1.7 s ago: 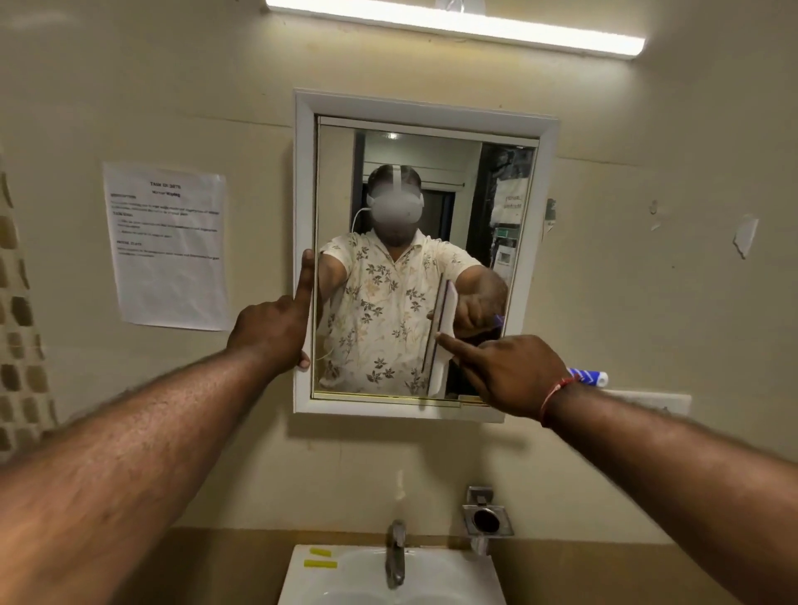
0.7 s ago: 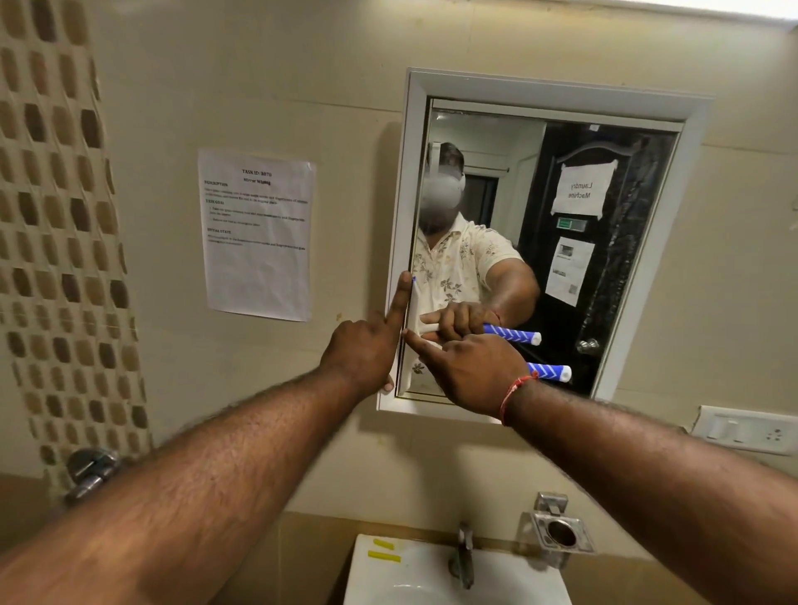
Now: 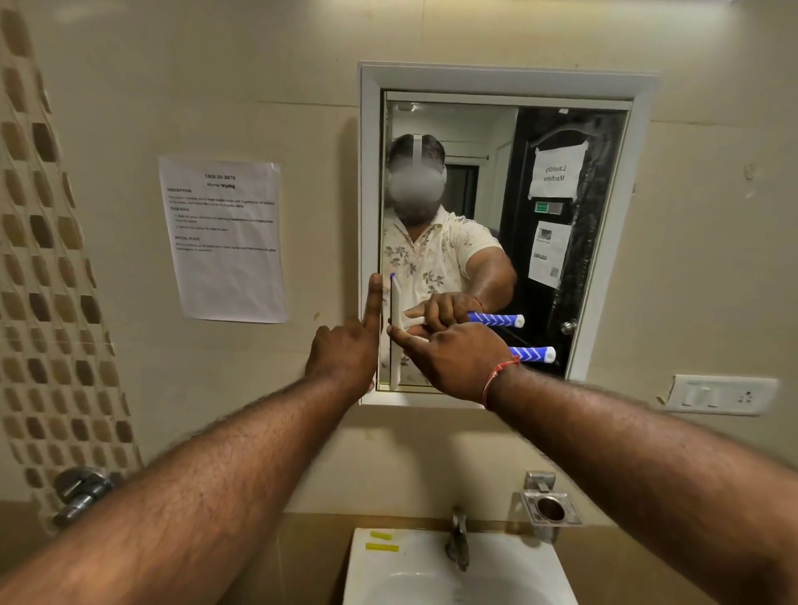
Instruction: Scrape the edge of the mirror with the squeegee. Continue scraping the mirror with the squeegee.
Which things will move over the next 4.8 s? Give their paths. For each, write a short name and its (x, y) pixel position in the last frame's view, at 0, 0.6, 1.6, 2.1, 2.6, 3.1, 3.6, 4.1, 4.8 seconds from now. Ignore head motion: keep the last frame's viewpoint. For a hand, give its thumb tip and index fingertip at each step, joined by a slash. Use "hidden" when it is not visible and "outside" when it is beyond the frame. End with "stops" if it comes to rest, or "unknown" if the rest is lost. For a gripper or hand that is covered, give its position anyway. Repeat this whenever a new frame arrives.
white squeegee with blue patterned handle: (459, 344) (593, 353) (659, 355) (612, 320) (480, 173) (469, 177) (463, 180) (460, 209) (446, 307)
left hand: (366, 378)/(375, 280) (369, 384)/(381, 283) (367, 383)/(380, 287) (363, 325)/(365, 253) (389, 204)/(371, 32) (379, 213)/(357, 51) (374, 230)/(349, 55) (371, 251)/(349, 90) (375, 288)/(356, 153)
right hand: (411, 353)/(388, 319) (543, 362)/(514, 324) (598, 344)/(579, 301) (604, 270)/(597, 239) (463, 90)/(465, 68) (464, 98)/(467, 81) (450, 121)/(456, 87) (446, 159)/(453, 119) (436, 274)/(447, 232)

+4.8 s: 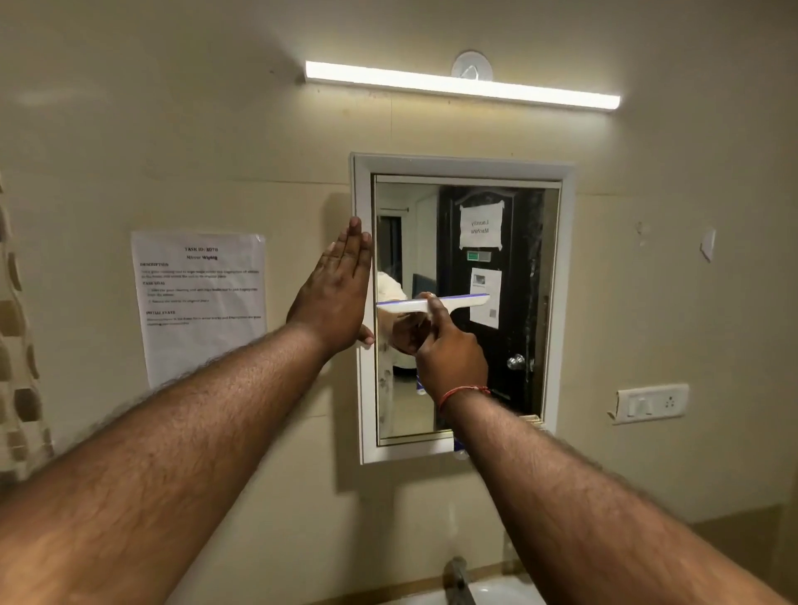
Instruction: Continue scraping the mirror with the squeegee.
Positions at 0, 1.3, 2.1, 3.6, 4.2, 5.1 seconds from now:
white squeegee with blue patterned handle: (444, 355) (445, 488) (525, 387) (507, 242) (499, 317) (504, 486)
left hand: (379, 345)/(358, 227) (373, 424)/(363, 316) (377, 329)/(359, 209) (383, 337)/(363, 222) (383, 397)/(368, 274) (386, 467)/(378, 353)
right hand: (433, 327)/(436, 290) (435, 469)/(434, 418) (506, 341)/(492, 320) (494, 188)/(495, 176) (489, 260)/(483, 251) (483, 438)/(482, 420)

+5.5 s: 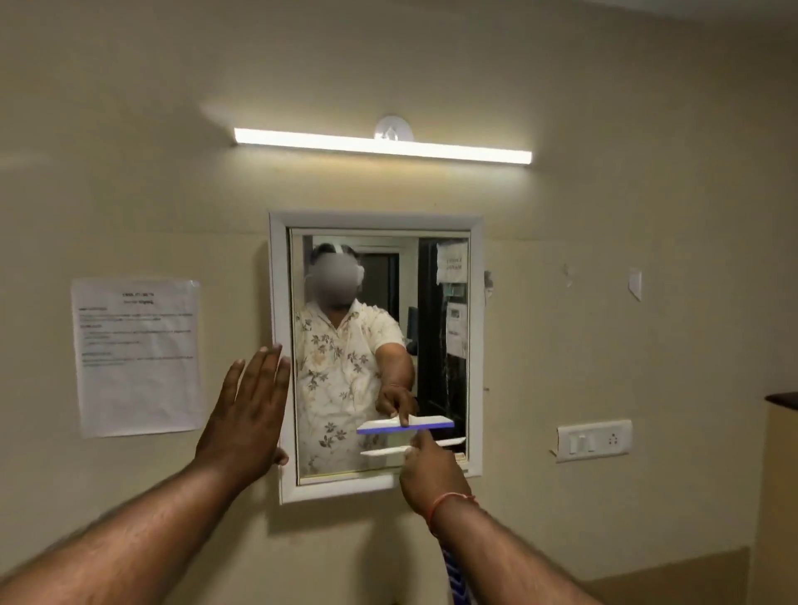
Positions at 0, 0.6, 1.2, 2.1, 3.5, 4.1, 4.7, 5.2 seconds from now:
white squeegee with blue patterned handle: (434, 501) (445, 293) (433, 288) (432, 286) (433, 515) (434, 499) (382, 298) (380, 285)
left hand: (280, 479)/(274, 364) (288, 362)/(268, 268) (267, 408)/(269, 301) (284, 395)/(275, 296) (305, 471)/(284, 382) (282, 507)/(275, 402) (283, 367)/(265, 277) (279, 387)/(269, 287)
right hand: (412, 459)/(408, 446) (422, 242)/(417, 240) (414, 235)/(422, 226) (411, 235)/(417, 230) (412, 459)/(420, 446) (406, 438)/(409, 431) (361, 236)/(362, 235) (357, 235)/(358, 231)

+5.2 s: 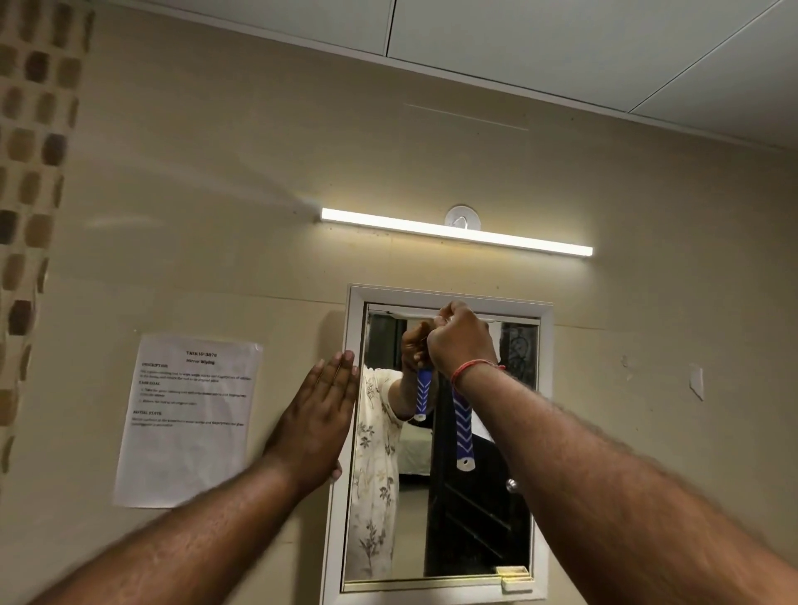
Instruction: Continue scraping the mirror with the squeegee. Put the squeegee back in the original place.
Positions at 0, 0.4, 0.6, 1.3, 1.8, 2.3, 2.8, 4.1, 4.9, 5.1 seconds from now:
white squeegee with blue patterned handle: (458, 372) (458, 374) (454, 391) (452, 377) (449, 394) (451, 594) outside outside outside outside
left hand: (338, 472)/(344, 364) (335, 477)/(347, 370) (335, 471)/(348, 372) (334, 488)/(347, 381) (338, 487)/(347, 386) outside/(343, 474) outside/(333, 591) outside outside outside
right hand: (438, 319)/(439, 315) (433, 326)/(436, 315) (434, 339)/(435, 324) (434, 318)/(435, 318) (430, 343)/(430, 330) (431, 531)/(430, 501) (427, 596)/(429, 579) outside outside outside

